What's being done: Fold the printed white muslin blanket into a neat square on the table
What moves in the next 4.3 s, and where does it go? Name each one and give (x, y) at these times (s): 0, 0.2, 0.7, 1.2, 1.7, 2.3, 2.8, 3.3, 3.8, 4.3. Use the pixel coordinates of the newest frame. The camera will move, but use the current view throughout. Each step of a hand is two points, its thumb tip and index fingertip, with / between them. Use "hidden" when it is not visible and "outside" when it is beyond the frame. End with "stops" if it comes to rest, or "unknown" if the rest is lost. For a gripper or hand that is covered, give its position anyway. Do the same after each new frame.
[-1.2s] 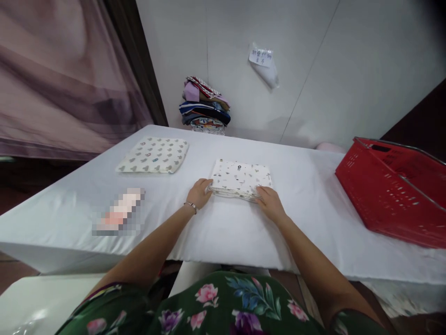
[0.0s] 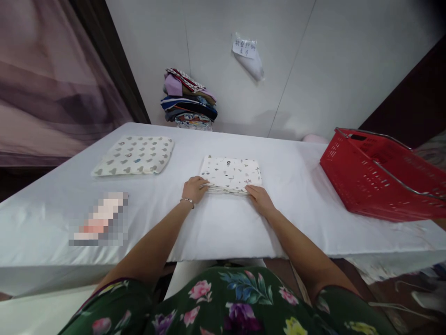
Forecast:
folded white printed muslin blanket: (231, 175) (230, 175) (229, 175) (230, 175) (231, 177) (232, 178) (230, 176) (229, 176) (222, 170) (221, 168)
left hand: (208, 186)/(210, 184) (205, 188)/(209, 184) (223, 183)/(221, 175) (222, 185)/(220, 176) (222, 167)/(217, 160) (220, 169)/(215, 162) (210, 162)/(202, 160) unknown
right hand: (250, 195)/(244, 188) (251, 196)/(244, 188) (235, 187)/(239, 178) (243, 172)/(250, 165) (244, 173)/(249, 166) (241, 167)/(247, 161) (255, 170)/(261, 167) (250, 170)/(253, 172) (247, 165)/(251, 166) (248, 169)/(248, 174)

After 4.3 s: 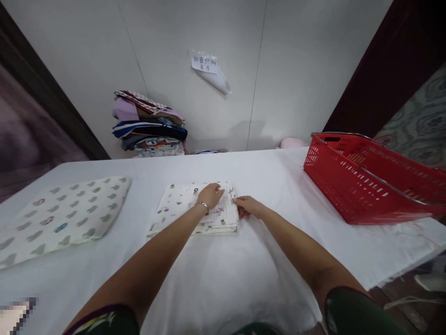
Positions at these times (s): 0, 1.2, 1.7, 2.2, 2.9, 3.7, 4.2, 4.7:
left hand: (222, 190)/(220, 188) (229, 184)/(227, 184) (230, 183)/(228, 183) (228, 182)/(227, 185) (228, 184)/(228, 186) (186, 181)/(180, 179) (186, 182)/(182, 185) (187, 182)/(182, 183)
right hand: (231, 199)/(232, 205) (234, 188)/(231, 185) (234, 187)/(231, 186) (233, 188)/(231, 187) (234, 187)/(231, 185) (232, 184)/(228, 183) (233, 181)/(230, 182) (236, 184)/(231, 183)

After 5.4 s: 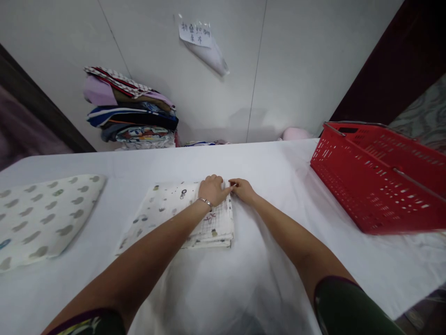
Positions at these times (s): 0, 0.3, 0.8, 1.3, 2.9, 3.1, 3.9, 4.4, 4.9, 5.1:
folded white printed muslin blanket: (183, 212) (183, 212) (185, 212) (185, 213) (187, 217) (198, 227) (194, 236) stops
left hand: (230, 187)/(222, 184) (226, 192)/(224, 187) (230, 192)/(226, 193) (233, 216)/(231, 198) (156, 232)/(148, 225) (158, 254)/(150, 254) (172, 283)/(171, 253) (174, 282)/(181, 267) (166, 288)/(177, 269) (166, 288)/(175, 268)
right hand: (232, 188)/(227, 183) (231, 185)/(226, 182) (232, 186)/(225, 181) (211, 198)/(212, 190) (217, 225)/(227, 214) (236, 225)/(248, 205) (220, 275)/(216, 245) (219, 264)/(210, 254) (231, 262)/(220, 246) (234, 266)/(227, 243)

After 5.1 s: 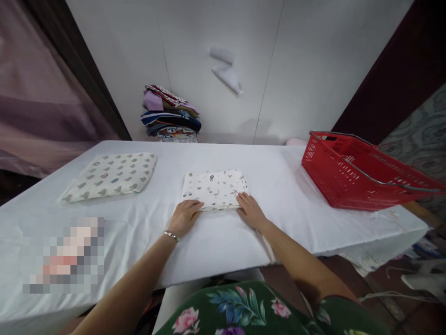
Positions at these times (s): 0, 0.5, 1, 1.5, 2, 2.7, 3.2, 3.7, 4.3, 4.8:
left hand: (200, 210)/(204, 204) (202, 202)/(203, 201) (201, 206)/(202, 203) (199, 206)/(200, 204) (198, 206)/(199, 205) (221, 182)/(221, 183) (243, 180)/(237, 176) (238, 176)/(236, 173) (241, 171)/(240, 175) (242, 176)/(243, 179)
right hand: (238, 210)/(235, 198) (248, 191)/(248, 194) (248, 194)/(249, 196) (246, 193)/(246, 194) (249, 193)/(249, 194) (245, 191)/(245, 191) (243, 194)/(239, 192) (245, 194)/(240, 190) (249, 194)/(246, 186) (246, 190)/(247, 187)

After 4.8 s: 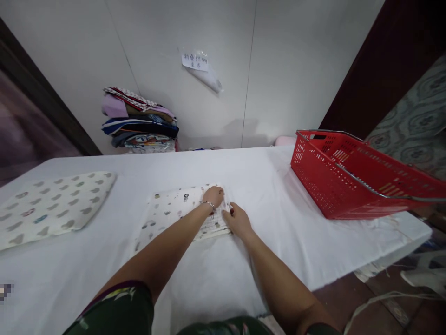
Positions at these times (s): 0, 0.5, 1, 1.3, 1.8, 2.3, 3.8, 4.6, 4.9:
folded white printed muslin blanket: (186, 213) (187, 215) (188, 216) (189, 217) (191, 217) (188, 217) (185, 216) (167, 221) (168, 222)
left hand: (222, 193)/(224, 195) (171, 195)/(170, 191) (157, 205)/(151, 199) (158, 207)/(152, 200) (158, 197)/(154, 193) (165, 202)/(161, 193) (149, 222)/(141, 218) (210, 235)/(206, 232) (210, 232)/(205, 234)
right hand: (225, 212)/(228, 206) (223, 208)/(226, 208) (217, 183)/(220, 185) (221, 183)/(223, 186) (220, 182)/(222, 185) (212, 190)/(217, 179) (221, 222)/(222, 213) (214, 225)/(216, 228) (213, 226)/(215, 231)

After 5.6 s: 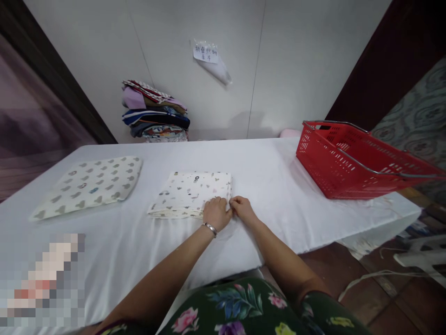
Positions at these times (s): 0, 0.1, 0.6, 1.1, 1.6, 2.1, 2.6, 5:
right hand: (231, 202)/(231, 205) (233, 201)/(232, 203) (227, 199)/(230, 206) (226, 204)/(226, 208) (229, 208)/(230, 214) (227, 208)/(229, 212) (233, 207)/(233, 206) (222, 203)/(231, 187)

